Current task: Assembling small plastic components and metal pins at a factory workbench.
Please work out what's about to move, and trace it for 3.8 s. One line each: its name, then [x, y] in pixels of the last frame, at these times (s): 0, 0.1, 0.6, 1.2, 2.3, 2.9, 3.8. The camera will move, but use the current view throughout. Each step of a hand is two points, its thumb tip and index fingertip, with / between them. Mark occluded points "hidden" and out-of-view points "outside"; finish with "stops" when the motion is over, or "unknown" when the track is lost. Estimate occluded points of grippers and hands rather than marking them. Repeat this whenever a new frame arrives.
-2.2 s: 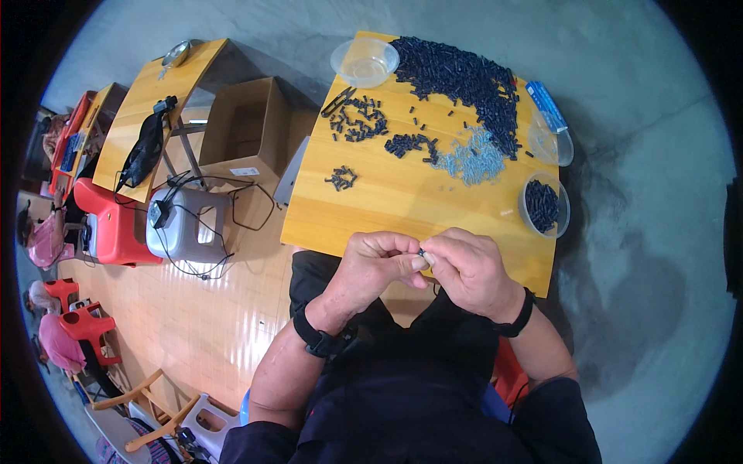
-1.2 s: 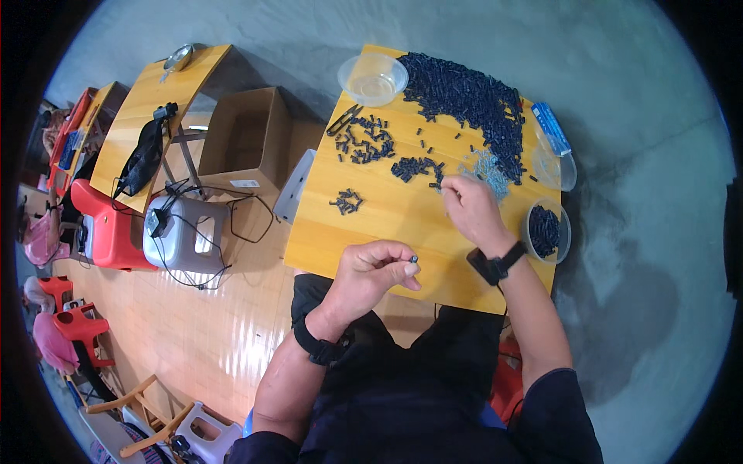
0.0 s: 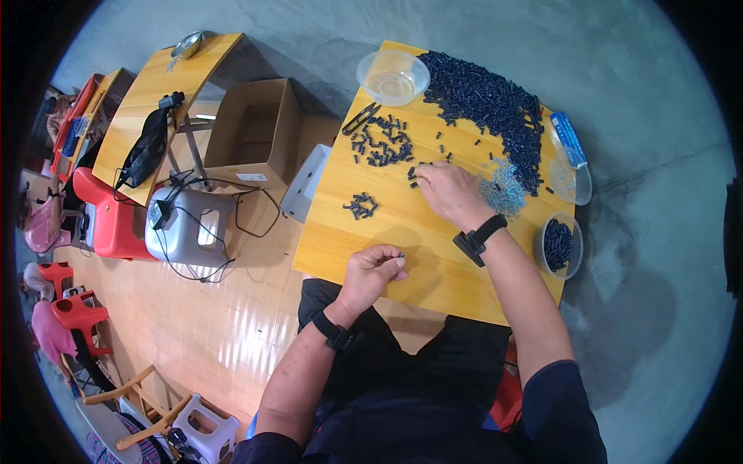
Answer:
dark plastic sleeve: [401, 255] [400, 255] [402, 255] [405, 258] [441, 301] stops
small dark pin: hidden hidden hidden [433, 218] [451, 297] stops
left hand: [401, 260]/[402, 258] [401, 259]/[402, 258] [402, 259]/[404, 258] [405, 264]/[408, 261] [436, 309]/[445, 304] [434, 306]/[444, 300] [439, 308]/[444, 307]
right hand: [427, 180]/[424, 178] [420, 178]/[421, 178] [418, 178]/[422, 179] [440, 217]/[435, 218] [460, 300]/[454, 292] [456, 299]/[449, 291] [453, 298]/[448, 294]

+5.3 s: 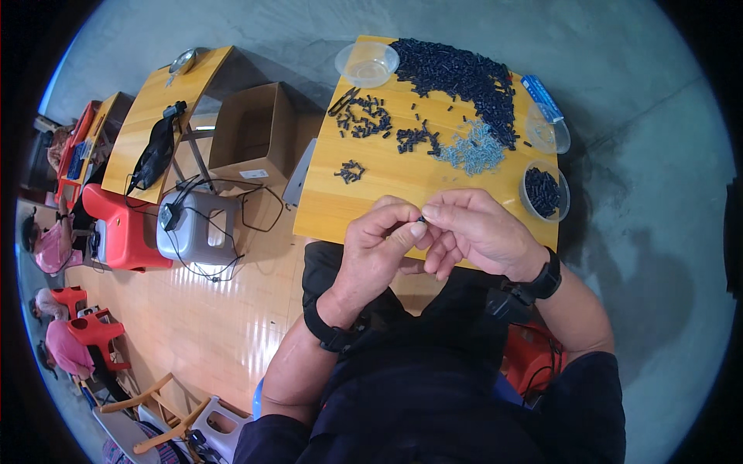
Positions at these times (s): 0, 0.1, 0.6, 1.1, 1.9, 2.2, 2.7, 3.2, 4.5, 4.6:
dark plastic sleeve: [420, 219] [422, 220] [426, 231] [424, 216] [426, 241] [426, 239] [430, 238] hidden hidden hidden
left hand: [420, 226]/[425, 223] [420, 228]/[424, 223] [425, 241]/[428, 230] [422, 229]/[431, 222] [426, 248]/[437, 236] [428, 244]/[438, 233] [431, 244]/[444, 237] [430, 246]/[440, 238] [432, 263]/[441, 253] [432, 261]/[441, 250]
right hand: [433, 206]/[423, 224] [433, 207]/[421, 231] [435, 212]/[425, 250] [432, 201]/[420, 241] [422, 219]/[436, 263] [420, 222]/[434, 260] [426, 219]/[437, 257] [432, 221]/[433, 260] [440, 239]/[432, 271] [441, 241]/[432, 271]

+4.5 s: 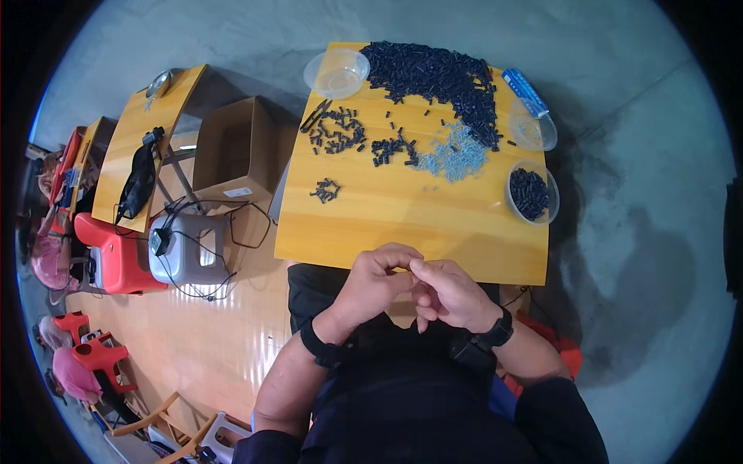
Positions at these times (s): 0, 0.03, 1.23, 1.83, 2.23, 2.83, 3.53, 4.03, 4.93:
dark plastic sleeve: [409, 164] [409, 164] [410, 158] [399, 152] [395, 203] [378, 234] [379, 238] [387, 233] [400, 246]
tiny light blue insert: hidden hidden hidden hidden hidden hidden hidden [420, 201] [408, 244]
left hand: [414, 281]/[423, 271] [415, 279]/[423, 267] outside/[407, 458] [408, 286]/[426, 259] [387, 230]/[386, 212] [377, 239]/[384, 235] [376, 240]/[382, 242] [384, 238]/[389, 237] [397, 250]/[405, 245]
right hand: [421, 257]/[414, 290] [421, 259]/[415, 290] [418, 162]/[423, 160] [406, 158]/[407, 159] [405, 211]/[398, 204] [409, 236]/[410, 236] [428, 189]/[430, 190] [426, 201]/[425, 205] [417, 244]/[412, 247]

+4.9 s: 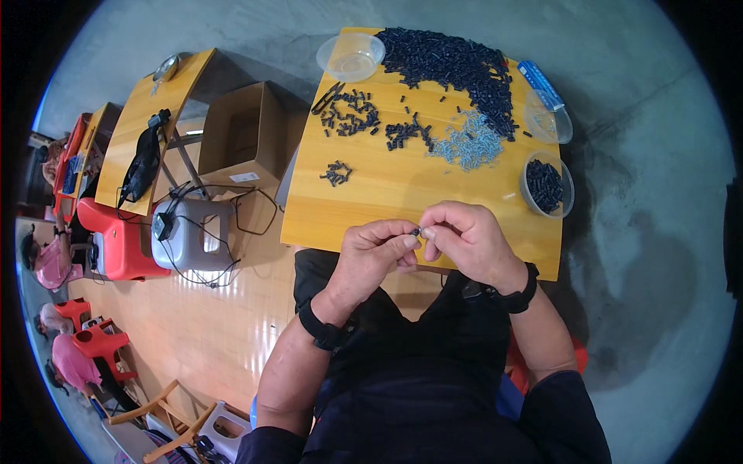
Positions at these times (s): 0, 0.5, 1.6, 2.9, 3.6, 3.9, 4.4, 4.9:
dark plastic sleeve: [414, 232] [415, 236] [413, 233] [392, 227] [388, 222] stops
tiny light blue insert: [421, 231] [420, 236] [415, 231] [392, 225] [389, 221] stops
left hand: [409, 238]/[418, 233] [412, 241]/[419, 238] [411, 236]/[418, 235] [393, 230]/[397, 230] [389, 226]/[392, 224] [389, 226]/[391, 224] [387, 227]/[392, 224] [389, 224]/[393, 218]
right hand: [431, 232]/[426, 234] [430, 235]/[425, 237] [424, 235]/[422, 231] [426, 173]/[427, 175] [409, 141]/[409, 138] [401, 138]/[406, 144] [397, 137]/[400, 141] [418, 178]/[415, 181]

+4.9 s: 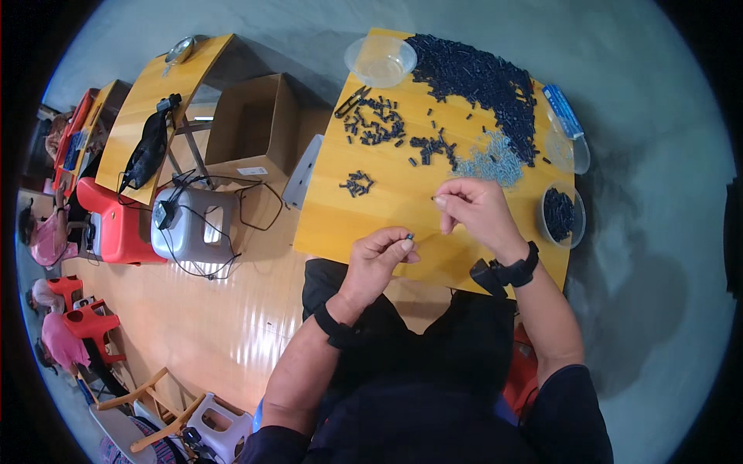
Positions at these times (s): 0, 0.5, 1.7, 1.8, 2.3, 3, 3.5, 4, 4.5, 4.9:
dark plastic sleeve: [410, 237] [432, 257] [433, 257] [435, 258] [438, 261] [441, 260] [443, 259] [440, 257] [435, 251] [433, 246]
small dark pin: [433, 198] [443, 252] [441, 258] [441, 257] [441, 259] hidden hidden hidden hidden hidden
left hand: [407, 242]/[411, 236] [427, 260]/[433, 257] [430, 262]/[437, 256] [431, 262]/[437, 255] [433, 264]/[439, 261] [438, 269]/[445, 271] [437, 264]/[445, 263] [435, 264]/[442, 258] [433, 255]/[440, 250] [429, 254]/[437, 243]
right hand: [442, 200]/[439, 203] [453, 246]/[445, 250] [453, 253]/[444, 254] [454, 253]/[443, 254] [453, 256]/[446, 258] [454, 266]/[450, 268] [455, 254]/[446, 257] [450, 250]/[446, 256] [448, 240]/[444, 245] [446, 237]/[443, 264]

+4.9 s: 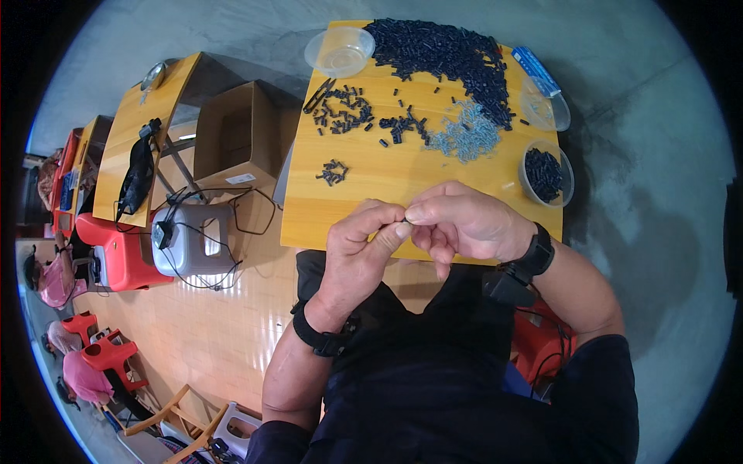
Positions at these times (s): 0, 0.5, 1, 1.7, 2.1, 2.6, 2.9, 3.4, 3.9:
dark plastic sleeve: [405, 219] [410, 226] [408, 231] [417, 247] [423, 257] [422, 251] [421, 247] [420, 242] hidden
left hand: [403, 227]/[410, 216] [410, 236]/[416, 224] [410, 240]/[417, 232] [418, 251]/[429, 241] [422, 262]/[438, 250] [419, 262]/[432, 250] [418, 258]/[430, 247] [419, 250]/[426, 250] [429, 263]/[433, 232]
right hand: [414, 208]/[418, 235] [416, 208]/[415, 241] [410, 213]/[410, 247] [414, 224]/[430, 274] [414, 231]/[434, 277] [413, 240]/[427, 278] [415, 232]/[422, 266] [435, 211]/[429, 271] [479, 212]/[473, 240]

